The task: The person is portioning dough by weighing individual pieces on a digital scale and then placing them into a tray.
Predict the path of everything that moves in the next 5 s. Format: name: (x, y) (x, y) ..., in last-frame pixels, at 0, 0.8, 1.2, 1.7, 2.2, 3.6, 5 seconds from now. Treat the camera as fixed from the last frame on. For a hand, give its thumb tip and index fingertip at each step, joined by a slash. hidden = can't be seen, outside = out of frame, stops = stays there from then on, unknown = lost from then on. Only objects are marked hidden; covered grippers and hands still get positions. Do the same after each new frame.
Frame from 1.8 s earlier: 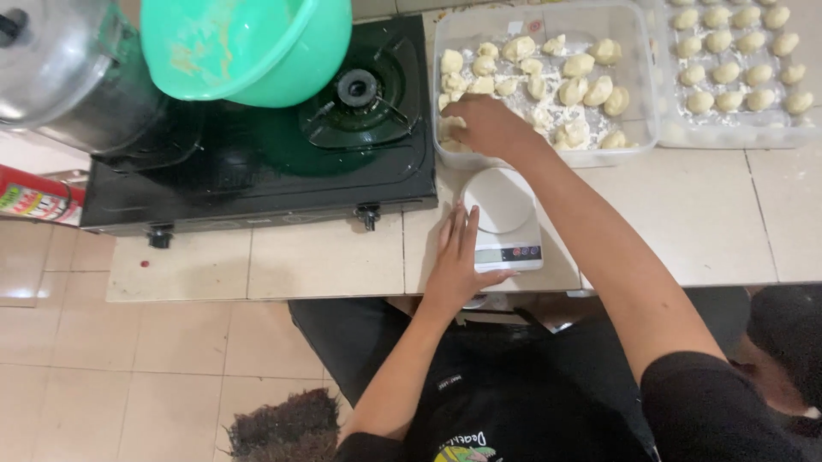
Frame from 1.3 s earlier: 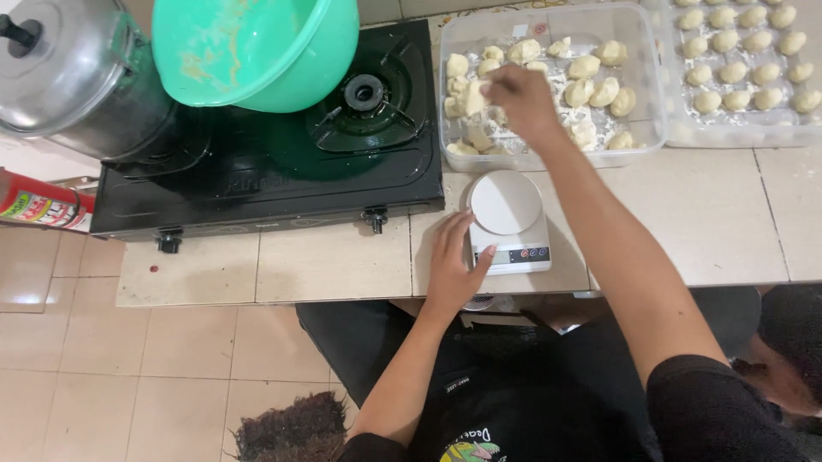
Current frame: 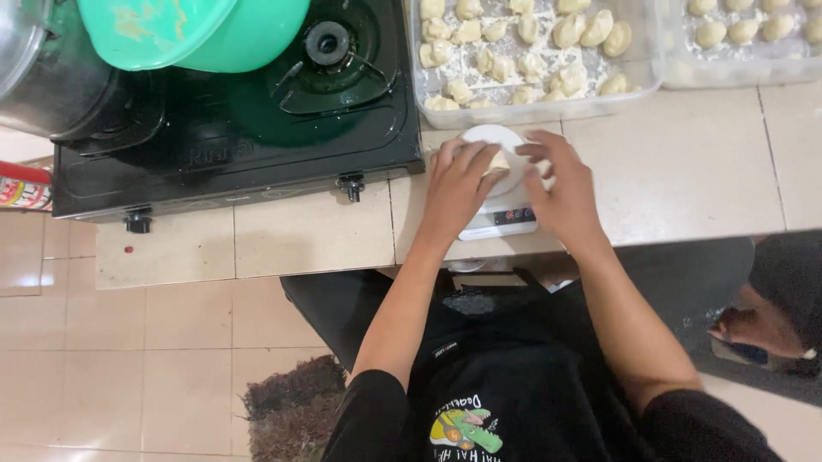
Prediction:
rough lump of dough: (497, 162) (387, 174) (386, 185) (395, 183) (470, 179) (485, 160) (469, 159)
left hand: (499, 176)/(501, 146) (373, 175)/(377, 154) (372, 184)/(378, 166) (391, 179)/(386, 163) (480, 187)/(470, 158) (463, 182)/(461, 147) (459, 143)/(481, 136)
right hand: (531, 170)/(527, 135) (510, 208)/(512, 167) (515, 211)/(521, 173) (544, 173)/(551, 142) (494, 201)/(480, 170) (511, 177)/(504, 149) (550, 142)/(537, 121)

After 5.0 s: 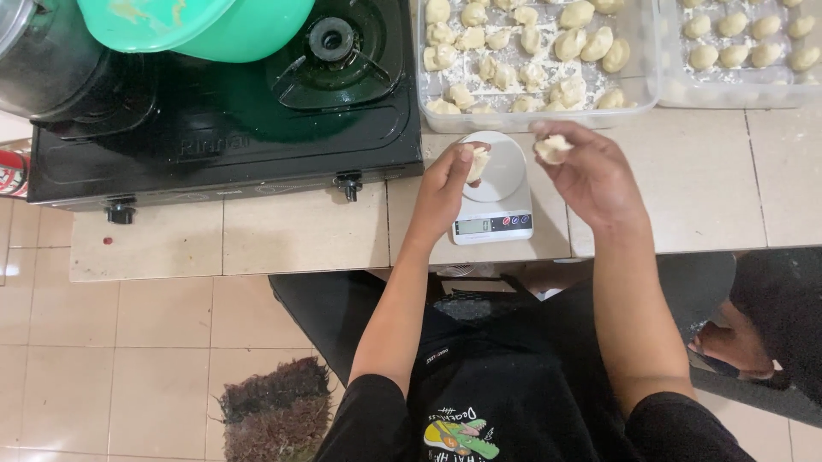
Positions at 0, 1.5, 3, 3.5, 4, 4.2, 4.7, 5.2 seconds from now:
rough lump of dough: (477, 163) (508, 171) (502, 163) (492, 168) (477, 150) stops
left hand: (468, 147)/(488, 141) (430, 157)/(444, 162) (504, 169)/(508, 140) (483, 177)/(494, 159) (444, 161)/(457, 142) (429, 167)/(442, 155) (429, 167)/(440, 154) (502, 173)/(501, 133)
right hand: (557, 151)/(546, 129) (544, 161)/(540, 152) (559, 149)/(548, 156) (568, 152)/(554, 146) (570, 153)/(556, 155) (566, 150)/(551, 140) (592, 133)/(572, 163) (552, 70)/(555, 50)

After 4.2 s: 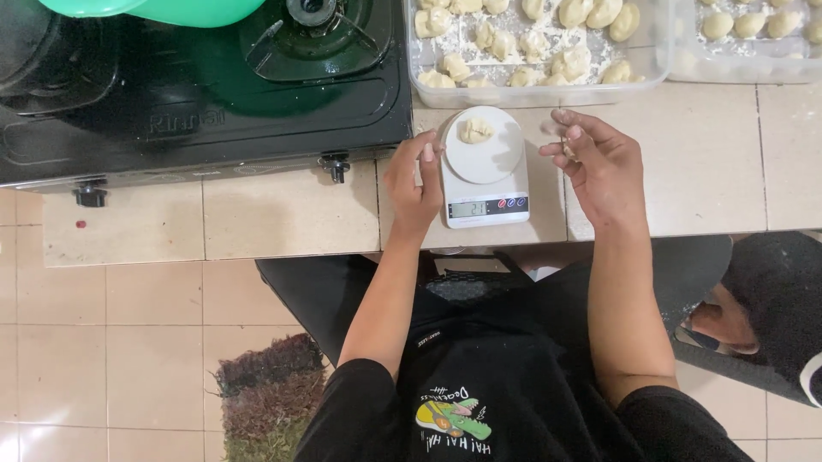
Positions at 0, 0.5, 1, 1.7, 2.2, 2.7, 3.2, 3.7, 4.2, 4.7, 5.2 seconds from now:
rough lump of dough: (477, 130) (477, 130) (479, 126) (478, 134) (521, 103) (620, 68) (620, 68) hidden hidden hidden hidden
oval dough piece: (624, 21) (624, 21) (624, 21) (624, 21) (624, 21) (625, 16) (625, 12) outside outside outside hidden
left hand: (423, 150)/(437, 136) (423, 149)/(435, 135) (502, 154)/(502, 111) (481, 139)/(484, 124) (451, 138)/(446, 97) (445, 138)/(453, 127) (448, 140)/(454, 132) (447, 141)/(455, 132) (442, 141)/(449, 134) (445, 139)/(452, 133) (449, 138)/(454, 129)
right hand: (572, 130)/(556, 119) (601, 112)/(579, 146) (561, 40)/(565, 16) (565, 118)/(545, 116) (511, 118)/(509, 91) (623, 29)/(616, 18) (640, 7)/(655, 9) outside outside outside outside

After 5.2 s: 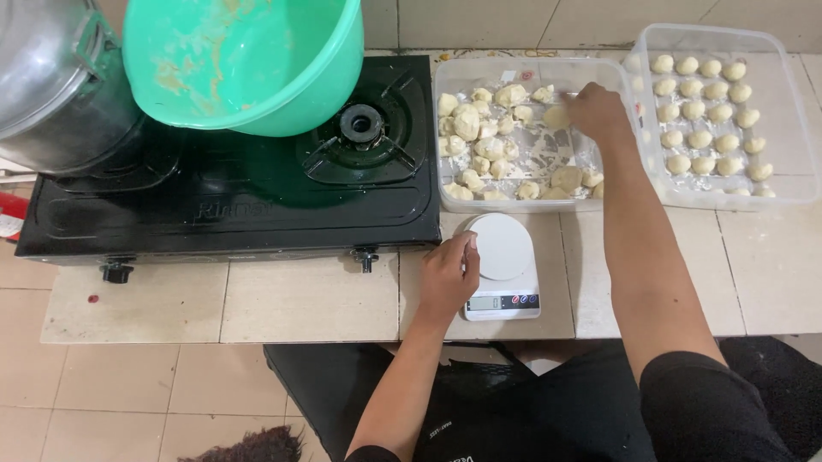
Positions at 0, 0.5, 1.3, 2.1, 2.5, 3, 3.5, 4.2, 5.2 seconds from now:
small lump of dough: hidden hidden hidden hidden hidden (592, 177) (595, 148) (501, 248) (498, 255)
round dough piece: (556, 117) (496, 89) hidden hidden hidden hidden hidden hidden hidden
chunky dough piece: (510, 95) (506, 94) (499, 92) (503, 103) (501, 115) hidden hidden hidden hidden
left hand: (471, 244)/(476, 236) (468, 244)/(475, 239) (469, 243)/(477, 244) (472, 244)/(477, 238) (473, 243)/(476, 239) (472, 245)/(478, 243) (472, 243)/(475, 238) (447, 251)/(455, 247) (434, 250)/(444, 245)
right hand: (561, 97)/(583, 97) (508, 72)/(511, 67) (504, 97)/(506, 80) (507, 101)/(498, 98) (517, 96)/(547, 114) (585, 168)/(608, 166) (592, 150)/(593, 149) (518, 255)/(508, 220) (544, 228)/(526, 219)

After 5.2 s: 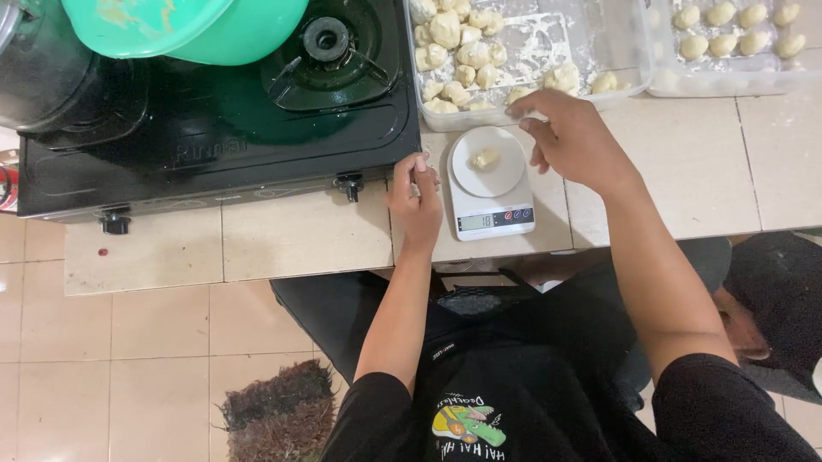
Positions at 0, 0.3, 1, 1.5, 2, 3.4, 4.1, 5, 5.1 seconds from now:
small scrap of dough: hidden hidden (460, 162) (463, 168) (450, 163) (451, 162) (458, 170) (436, 160) (436, 161)
left hand: (417, 163)/(428, 157) (426, 163)/(436, 159) (461, 164)/(465, 149) (469, 168)/(466, 160) (459, 161)/(456, 154) (453, 157)/(455, 155) (465, 164)/(466, 160) (434, 154)/(438, 153) (434, 154)/(438, 153)
right hand: (531, 122)/(512, 115) (525, 120)/(516, 116) (468, 186)/(457, 131) (490, 163)/(483, 160) (496, 156)/(487, 145) (485, 175)/(471, 153) (499, 156)/(493, 169) (508, 157)/(499, 150) (516, 152)/(504, 144)

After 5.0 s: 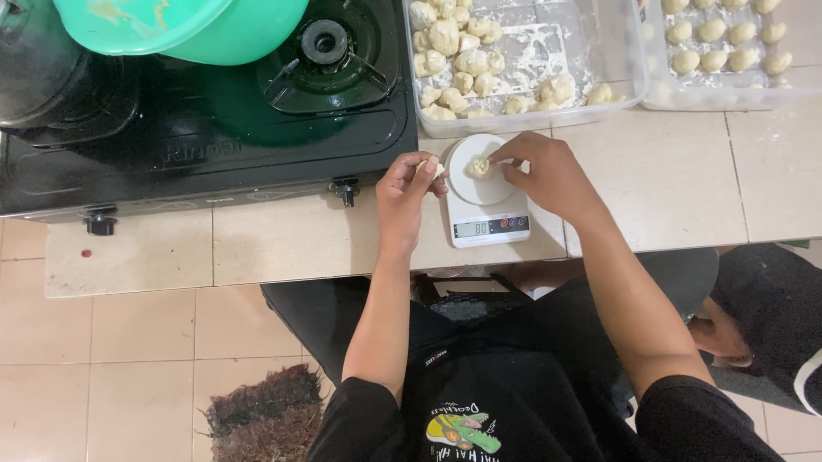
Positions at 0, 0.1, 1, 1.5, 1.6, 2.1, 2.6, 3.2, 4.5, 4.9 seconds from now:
small scrap of dough: (433, 168) (433, 169) (434, 170) (454, 180) (457, 181) (418, 165) (427, 168) (427, 166) (455, 185) (436, 175)
left hand: (431, 162)/(435, 161) (431, 162)/(435, 161) (430, 162)/(435, 160) (459, 174)/(460, 171) (464, 176)/(462, 172) (422, 161)/(421, 159) (431, 163)/(431, 160) (427, 163)/(429, 160) (462, 181)/(460, 174) (440, 170)/(441, 164)
right hand: (504, 167)/(496, 159) (513, 161)/(500, 154) (518, 154)/(518, 142) (470, 185)/(464, 179) (476, 179)/(473, 177) (509, 156)/(497, 151) (493, 170)/(501, 158) (528, 156)/(532, 148) (473, 177)/(468, 177) (520, 140)/(509, 147)

